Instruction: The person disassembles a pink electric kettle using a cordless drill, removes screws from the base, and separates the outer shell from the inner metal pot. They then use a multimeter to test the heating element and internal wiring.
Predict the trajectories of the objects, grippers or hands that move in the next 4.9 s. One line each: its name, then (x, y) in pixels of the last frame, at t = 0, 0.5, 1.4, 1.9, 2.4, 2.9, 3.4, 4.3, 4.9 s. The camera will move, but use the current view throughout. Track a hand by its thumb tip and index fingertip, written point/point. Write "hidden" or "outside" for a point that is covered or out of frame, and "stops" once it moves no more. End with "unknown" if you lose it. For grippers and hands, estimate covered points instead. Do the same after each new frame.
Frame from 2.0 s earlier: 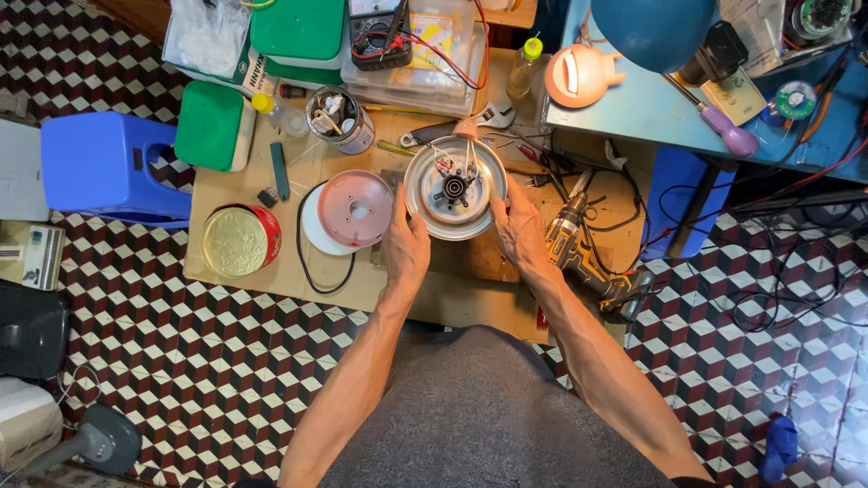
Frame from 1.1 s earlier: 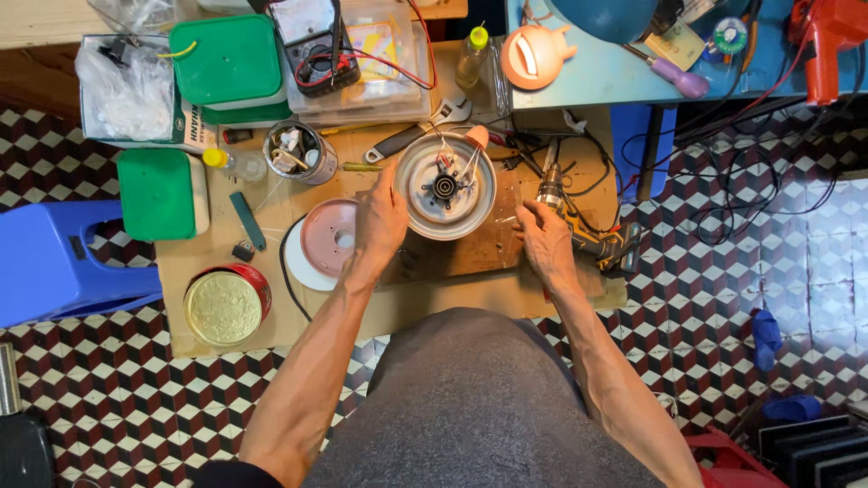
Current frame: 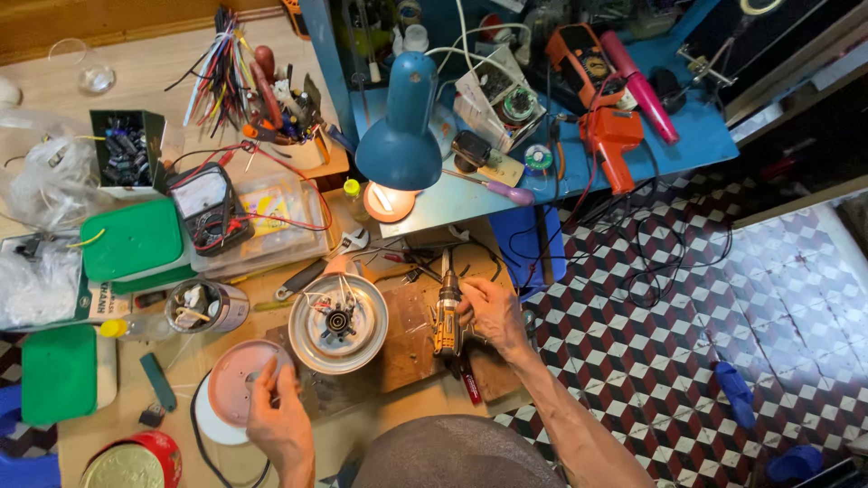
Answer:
yellow and black cordless drill: (449, 319) (433, 328) stops
black analog multimeter: (210, 209) (210, 209) (210, 209) (249, 183) (258, 182) (34, 127) outside (417, 471) outside
red test probe: hidden hidden hidden hidden hidden hidden (178, 375) outside outside
left hand: (288, 368)/(283, 361) (419, 276)/(442, 271) (261, 333)/(269, 338) (249, 198)/(245, 214) (257, 185)/(267, 197) outside outside (381, 448)/(404, 412) outside
right hand: (468, 290)/(461, 291) (522, 322)/(535, 253) (422, 287)/(410, 287) (456, 373)/(456, 371) (437, 401)/(440, 396) (349, 363)/(351, 353) (118, 371)/(146, 302) unknown

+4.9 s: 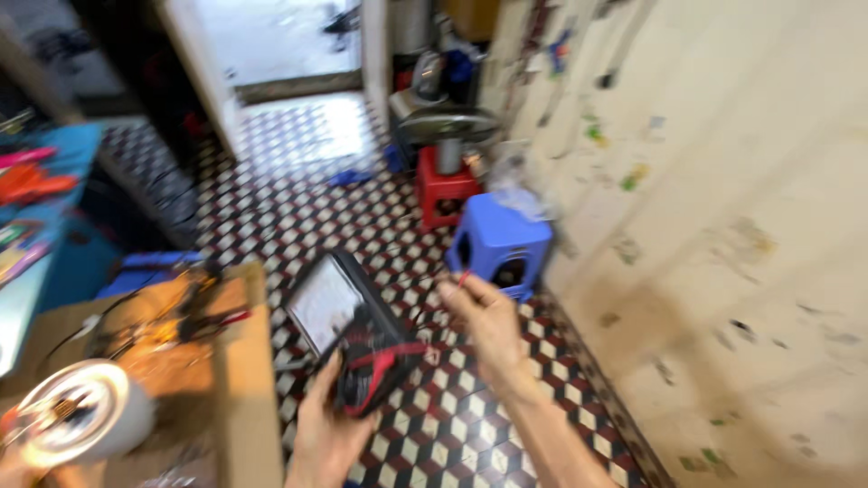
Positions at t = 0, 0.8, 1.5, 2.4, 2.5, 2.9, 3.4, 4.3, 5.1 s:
black analog multimeter: (353, 332) (501, 330) (439, 300) (359, 282) (345, 276) (240, 247) (289, 240) (78, 328) (221, 417)
red test probe: (461, 279) (569, 368) (637, 415) (569, 397) (581, 384) (548, 393) (534, 387) (514, 380) (478, 360)
black test probe: hidden hidden hidden hidden (577, 345) (526, 379) hidden hidden (462, 347)
left hand: (332, 358)/(356, 340) (476, 327)/(503, 331) (424, 289)/(457, 291) (333, 315)/(373, 297) (323, 310)/(353, 293) (258, 303)/(235, 287) (291, 293)/(288, 259) (38, 387)/(89, 335) (200, 454)/(206, 441)
right hand: (445, 290)/(438, 282) (602, 363)/(594, 362) (633, 396)/(624, 401) (529, 302)/(509, 302) (538, 295)/(522, 298) (581, 314)/(575, 313) (518, 343)/(476, 394) (516, 365)/(513, 361) (483, 380)/(475, 385)

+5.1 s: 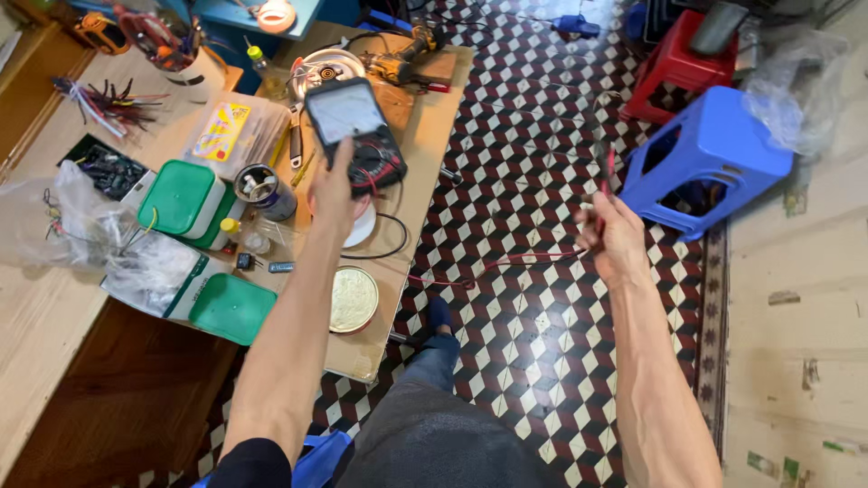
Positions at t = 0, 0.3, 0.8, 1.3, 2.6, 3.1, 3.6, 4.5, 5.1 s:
black analog multimeter: (354, 133) (362, 192) (363, 203) (345, 208) (192, 114) stops
red test probe: (608, 176) (490, 156) (495, 77) (438, 101) (344, 51) outside outside outside outside
black test probe: (598, 156) (452, 161) (475, 84) (451, 133) (318, 80) (280, 207) (318, 112) (303, 81) (322, 94)
left hand: (340, 141)/(342, 142) (355, 199)/(358, 200) (355, 207)/(360, 216) (341, 215)/(344, 222) (286, 99)/(261, 73) (268, 191)/(262, 195) (321, 83)/(316, 85) (297, 54)/(278, 55) (327, 61)/(324, 66)
right hand: (602, 196)/(589, 199) (498, 162)/(493, 173) (484, 100)/(485, 114) (435, 119)/(431, 124) (335, 72)/(330, 90) outside outside outside (335, 3)/(334, 5)

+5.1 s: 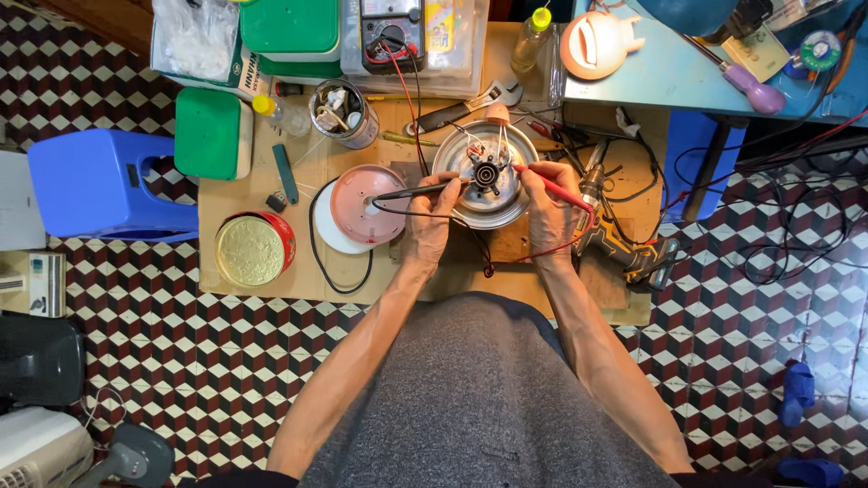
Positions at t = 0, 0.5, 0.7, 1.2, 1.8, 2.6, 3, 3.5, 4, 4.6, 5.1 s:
red test probe: (556, 190) (548, 197) (545, 196) (539, 204) (546, 195) (536, 192) (531, 186) (536, 180) (539, 177) (536, 179) (531, 179)
black test probe: (414, 191) (413, 194) (415, 192) (414, 193) (411, 195) (435, 197) (437, 190) (441, 181) (440, 181) stops
left hand: (452, 186)/(456, 178) (447, 185)/(452, 178) (448, 184)/(453, 177) (452, 183)/(455, 176) (443, 182)/(446, 177) (470, 186)/(471, 176) (467, 180)/(468, 169) (466, 173)/(466, 165) stops
right hand: (530, 173)/(534, 169) (523, 181)/(528, 175) (524, 182)/(530, 174) (521, 188)/(529, 174) (525, 184)/(532, 175) (513, 181)/(518, 173) (508, 179)/(512, 171) (505, 171)/(508, 163) (510, 171)/(512, 165) (507, 173)/(509, 164) (503, 170)/(506, 163)

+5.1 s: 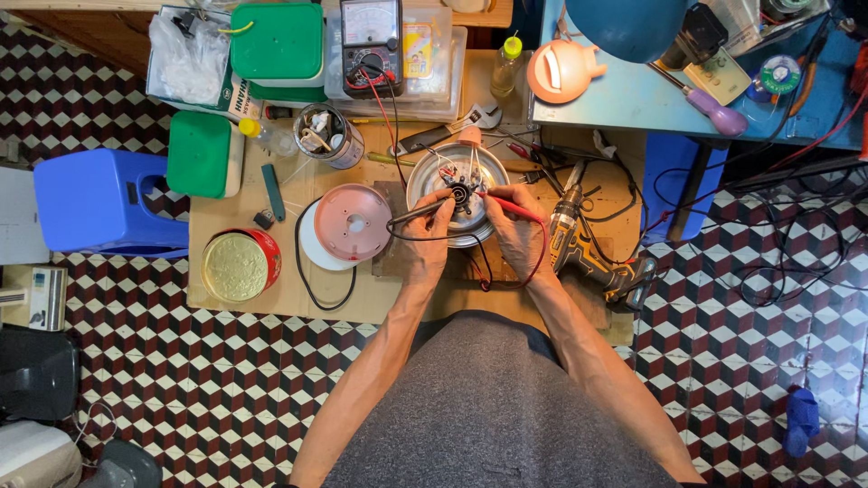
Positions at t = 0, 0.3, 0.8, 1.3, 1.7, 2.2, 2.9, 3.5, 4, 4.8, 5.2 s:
red test probe: (514, 207) (512, 207) (498, 226) (504, 224) (509, 220) (517, 218) (527, 216) (527, 208) (524, 207) (521, 213) (505, 229)
right hand: (487, 199)/(490, 192) (487, 201)/(490, 192) (478, 212)/(480, 197) (484, 214)/(486, 197) (488, 213)/(492, 203) (494, 211)/(498, 205) (501, 206)/(499, 197) (501, 200)/(499, 192) (503, 201)/(501, 194) (498, 207)/(498, 198) (491, 217)/(495, 203)

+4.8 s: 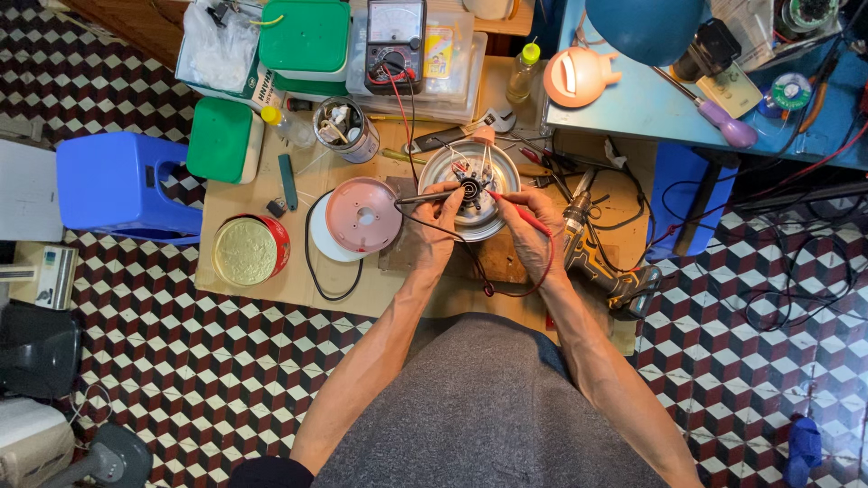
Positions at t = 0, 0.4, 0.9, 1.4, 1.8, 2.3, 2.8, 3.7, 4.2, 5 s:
red test probe: (523, 214) (507, 228) (504, 223) (520, 216) (532, 226) (538, 222) (491, 237) (502, 233) stops
black test probe: (426, 198) (423, 203) (423, 202) (426, 199) (408, 197) (414, 183) (424, 181) (421, 188) stops
left hand: (460, 194)/(458, 187) (459, 196)/(458, 189) (457, 196)/(456, 190) (459, 197)/(457, 191) (441, 189)/(441, 180) (442, 179)/(446, 172) (447, 179)/(453, 172) (442, 186)/(449, 176) stops
right hand: (501, 207)/(502, 198) (494, 216)/(498, 202) (490, 212)/(494, 199) (498, 207)/(502, 201) (510, 213)/(516, 203) (512, 206)/(514, 200) (474, 223)/(483, 214) (494, 218)/(496, 211) stops

